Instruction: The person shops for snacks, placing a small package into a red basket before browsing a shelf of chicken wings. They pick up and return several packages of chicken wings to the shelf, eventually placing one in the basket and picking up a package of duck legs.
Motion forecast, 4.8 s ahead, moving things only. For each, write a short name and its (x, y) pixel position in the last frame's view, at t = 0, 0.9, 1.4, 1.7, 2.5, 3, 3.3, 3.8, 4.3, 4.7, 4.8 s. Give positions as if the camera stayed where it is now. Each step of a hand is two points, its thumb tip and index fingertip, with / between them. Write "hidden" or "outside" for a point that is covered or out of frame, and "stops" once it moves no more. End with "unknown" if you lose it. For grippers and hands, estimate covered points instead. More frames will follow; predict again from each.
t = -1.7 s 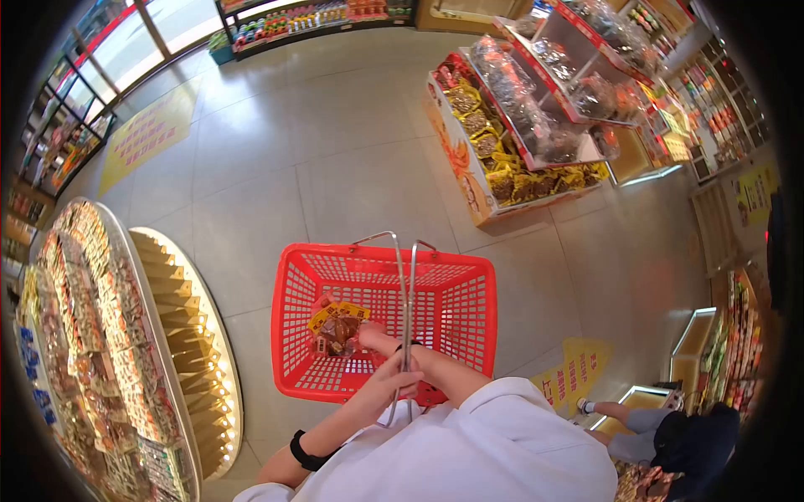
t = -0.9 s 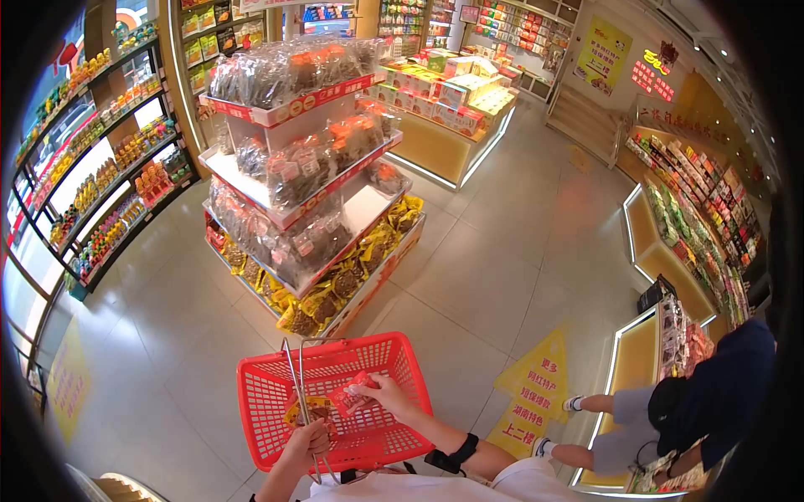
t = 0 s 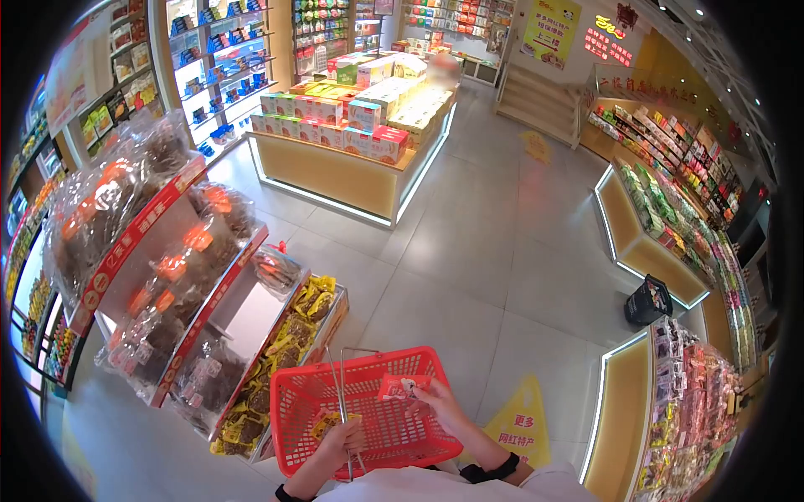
red shopping basket: (364, 412) (489, 184) (517, 160) (535, 145) (532, 135) (544, 145) (537, 142) (531, 125) (538, 111) (539, 105) (537, 104)
yellow duck leg package: (334, 425) (474, 184) (508, 160) (532, 145) (532, 140) (549, 149) (542, 145) (529, 125) (535, 109) (534, 104) (532, 103)
pink chicken wing packet: (402, 388) (523, 185) (543, 162) (554, 153) (543, 135) (543, 149) (538, 143) (541, 131) (551, 119) stops
left hand: (356, 418)/(346, 434) (488, 187)/(486, 189) (517, 162)/(517, 162) (533, 147)/(535, 147) (533, 134)/(537, 135) (547, 149)/(554, 149) (540, 145)/(546, 145) (532, 128)/(535, 127) (538, 112)/(539, 112) (538, 106)/(538, 106) (537, 106)/(537, 105)
right hand: (418, 390)/(413, 386) (526, 186)/(524, 182) (546, 162)/(547, 157) (557, 153)/(553, 149) (545, 133)/(541, 132) (543, 146)/(539, 147) (537, 140)/(535, 143) (541, 128)/(539, 130) (551, 117)/(550, 119) stops

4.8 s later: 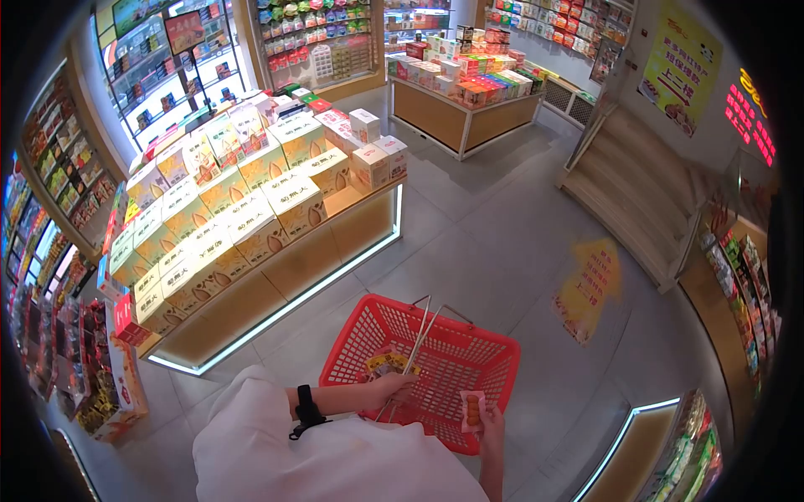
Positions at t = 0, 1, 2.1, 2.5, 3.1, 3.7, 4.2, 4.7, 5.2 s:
red shopping basket: (421, 371) (377, 336) (140, 467) (83, 415) (54, 334) (62, 261) (74, 216) (94, 178) (115, 152)
yellow duck leg package: (391, 365) (362, 356) (146, 477) (83, 427) (51, 341) (59, 267) (70, 219) (90, 182) (112, 154)
pink chicken wing packet: (472, 410) (440, 309) (139, 416) (103, 401) (75, 338) (76, 271) (84, 220) (104, 180) (123, 157)
left hand: (418, 377)/(404, 385) (384, 363)/(389, 377) (146, 481)/(148, 486) (85, 424)/(86, 431) (53, 337)/(52, 344) (58, 266)/(56, 270) (69, 219)/(67, 223) (88, 179)/(86, 182) (113, 151)/(110, 153)
right hand: (483, 407)/(481, 409) (439, 299)/(442, 300) (133, 411)/(136, 410) (98, 396)/(101, 395) (72, 333)/(74, 333) (74, 267)/(76, 268) (83, 216)/(84, 217) (104, 176)/(105, 178) (122, 155)/(123, 156)

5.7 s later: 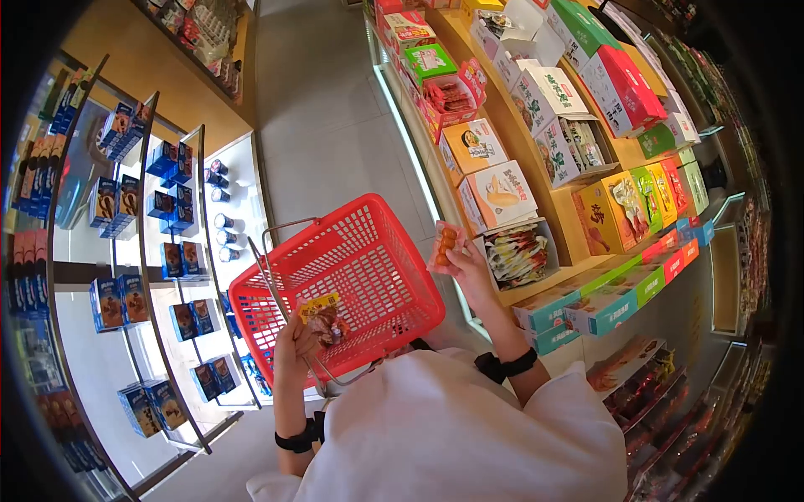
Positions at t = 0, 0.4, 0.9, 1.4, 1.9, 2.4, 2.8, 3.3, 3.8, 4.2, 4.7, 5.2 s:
red shopping basket: (337, 291) (312, 136) (335, 78) (348, 54) (319, 41) (301, 48) (297, 48) (306, 50) (306, 45) (310, 44) (313, 45) (319, 49)
yellow duck leg package: (323, 319) (291, 157) (318, 78) (334, 51) (304, 38) (304, 95) (322, 120) (323, 46) (322, 43) (324, 43) (336, 43) (337, 51)
pink chicken wing packet: (445, 247) (447, 139) (459, 89) (453, 92) stops
pink chicken wing packet: hidden hidden hidden hidden hidden hidden hidden hidden (293, 40) (302, 97) (321, 94) (446, 70)
small dark snack packet: hidden hidden hidden hidden hidden (282, 48) (278, 50) (300, 132) (322, 100) hidden hidden hidden
left hand: (293, 312)/(297, 334) (263, 145)/(257, 158) (297, 78)/(285, 83) (321, 52)/(308, 55) (312, 49)/(301, 53) (286, 54)/(286, 66) (288, 56)/(279, 61) (293, 57)/(286, 67) (295, 55)/(286, 61) (292, 55)/(281, 62) (299, 54)/(286, 55) (306, 57)/(294, 58)
right hand: (452, 252)/(449, 235) (449, 135)/(451, 132) (455, 88)/(459, 92) (455, 95)/(458, 103) (316, 83)/(325, 82) (311, 93)/(327, 83) (328, 112)/(333, 114) (302, 136)/(305, 133) (318, 100)/(324, 99) (309, 95)/(316, 84) (329, 91)/(332, 90) (453, 75)/(454, 77)

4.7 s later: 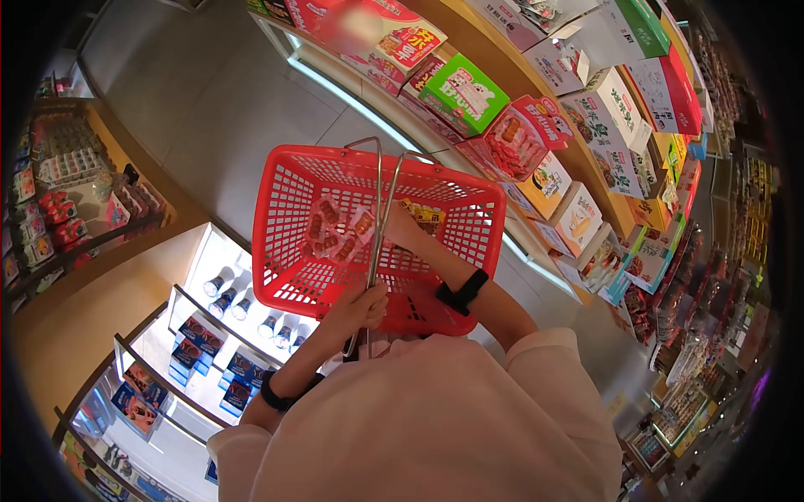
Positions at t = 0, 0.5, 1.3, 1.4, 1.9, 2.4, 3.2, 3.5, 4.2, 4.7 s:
red shopping basket: (377, 238) (378, 227) (389, 229) (388, 228) (379, 205) (397, 217) (402, 229) (400, 229) (410, 230) (383, 224)
yellow duck leg package: (423, 220) (413, 212) (429, 215) (407, 212) (415, 198) (432, 202) (438, 218) (436, 217) (447, 216) (399, 210)
pink chicken wing packet: (361, 226) (542, 150) (516, 131) stops
pink chicken wing packet: (328, 211) (331, 207) (343, 202) (338, 200) (326, 169) (316, 193) (538, 172) (536, 148) (528, 146) (528, 146)
pink chicken wing packet: hidden (350, 243) (361, 240) (354, 241) (342, 217) (363, 223) hidden hidden hidden hidden
pink chicken wing packet: hidden (329, 240) (340, 236) (335, 232) (320, 206) (344, 214) (357, 246) (357, 249) (369, 242) (319, 235)
pink chicken wing packet: (315, 227) (317, 222) (329, 218) (322, 214) (308, 186) (333, 194) (352, 221) (351, 223) (365, 216) (318, 207)
left hand: (385, 284)/(371, 306) (381, 263)/(369, 284) (413, 265)/(405, 286) (423, 269)/(414, 290) (429, 313)/(423, 328) (421, 303)/(410, 325) (396, 260)/(385, 281) (392, 265)/(383, 284) (398, 264)/(389, 283) (436, 278)/(429, 299)
right hand: (374, 221)/(376, 215) (555, 159)/(555, 160) (488, 171)/(483, 168) (420, 208)/(412, 212) (341, 186)/(349, 182) (319, 202)/(326, 198) (545, 182)/(542, 182) (542, 161)/(540, 160) (525, 163)/(524, 161) (403, 202)/(397, 208)

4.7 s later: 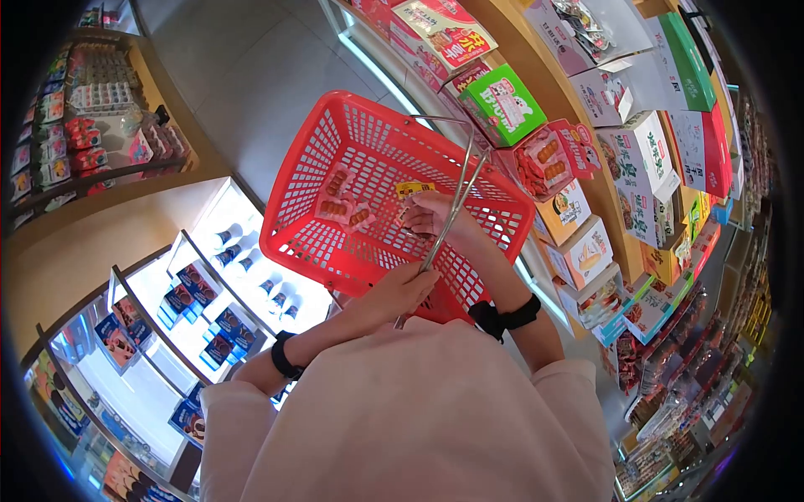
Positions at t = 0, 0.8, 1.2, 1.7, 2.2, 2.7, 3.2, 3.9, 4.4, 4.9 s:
red shopping basket: (396, 211) (376, 190) (402, 208) (385, 215) (390, 222) (373, 215) (372, 197) (382, 224) (378, 217) (389, 232)
yellow duck leg package: (415, 201) (409, 194) (447, 200) (422, 209) (427, 216) (407, 202) (413, 202) (428, 227) (412, 208) (426, 229)
pink chicken wing packet: (359, 217) (324, 209) (389, 215) (550, 150) (545, 146) stops
pink chicken wing packet: hidden hidden hidden hidden (373, 240) (338, 230) (360, 207) (388, 218) (556, 184) (554, 165)
pink chicken wing packet: (332, 208) (348, 212) (356, 214) (340, 227) (346, 237) (307, 221) (312, 195) (333, 235) (328, 233) (323, 231)
pink chicken wing packet: (337, 181) (316, 166) (355, 190) (337, 202) (343, 212) (309, 193) (317, 167) (331, 212) (330, 219) (346, 225)
left hand: (435, 275)/(424, 294) (444, 292)/(437, 308) (387, 238)/(372, 254) (376, 242)/(366, 258) (376, 251)/(364, 269) (423, 264)/(406, 290) (438, 305)/(431, 318) (387, 229)/(386, 250) (363, 231)/(349, 251) (372, 241)/(360, 260)
right hand: (421, 194)/(413, 200) (332, 213)/(336, 206) (404, 211)/(409, 210) (552, 162)/(548, 165) (547, 155)/(547, 160) (364, 198)/(366, 198) (362, 203)/(364, 192) (391, 210)/(393, 206) (564, 188)/(560, 191) (564, 172)/(567, 173)

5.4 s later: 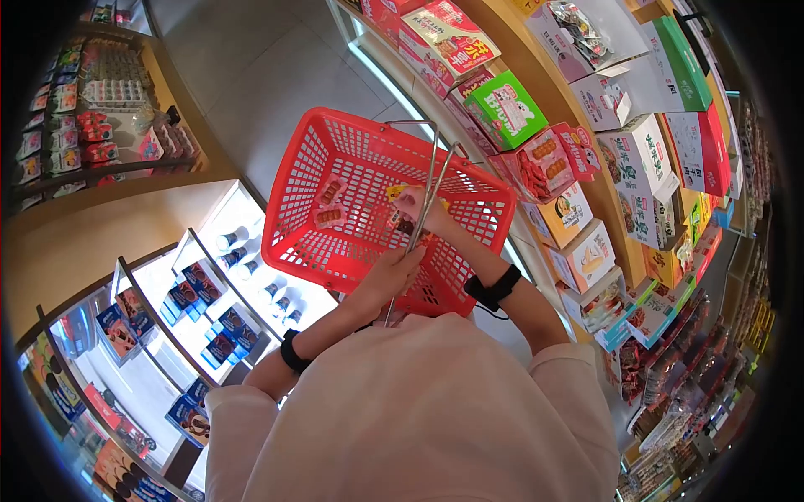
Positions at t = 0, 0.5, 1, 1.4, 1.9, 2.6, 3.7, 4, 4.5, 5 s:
red shopping basket: (387, 216) (384, 182) (378, 196) (382, 197) (399, 179) (415, 206) (406, 172) (416, 188) (400, 210) (395, 202)
yellow duck leg package: (408, 211) (423, 186) (415, 190) (405, 193) (435, 178) (448, 208) (446, 180) (452, 189) (433, 212) (429, 202)
pink chicken wing packet: (329, 216) (340, 176) (354, 206) (436, 207) (570, 183) (565, 179) (565, 177) (565, 177) (565, 177) hidden
pink chicken wing packet: (330, 192) (338, 145) (329, 172) (337, 183) (359, 164) (377, 190) (358, 158) (382, 180) (536, 176) (553, 145)
left hand: (422, 249)/(411, 273) (440, 297)/(433, 314) (405, 244)/(397, 263) (389, 208)/(373, 226) (390, 188)/(375, 204) (404, 212)/(388, 227) (453, 282)/(447, 296) (434, 249)/(420, 270) (398, 219)/(381, 236) (391, 222)/(374, 242)
right hand: (397, 202)/(401, 200) (351, 172)/(356, 165) (366, 197)/(371, 194) (457, 214)/(454, 213) (566, 199)/(566, 199) (558, 189)/(563, 197) (356, 159)/(356, 146) (375, 191)/(383, 176) (521, 181)/(527, 198) (544, 138)/(564, 156)

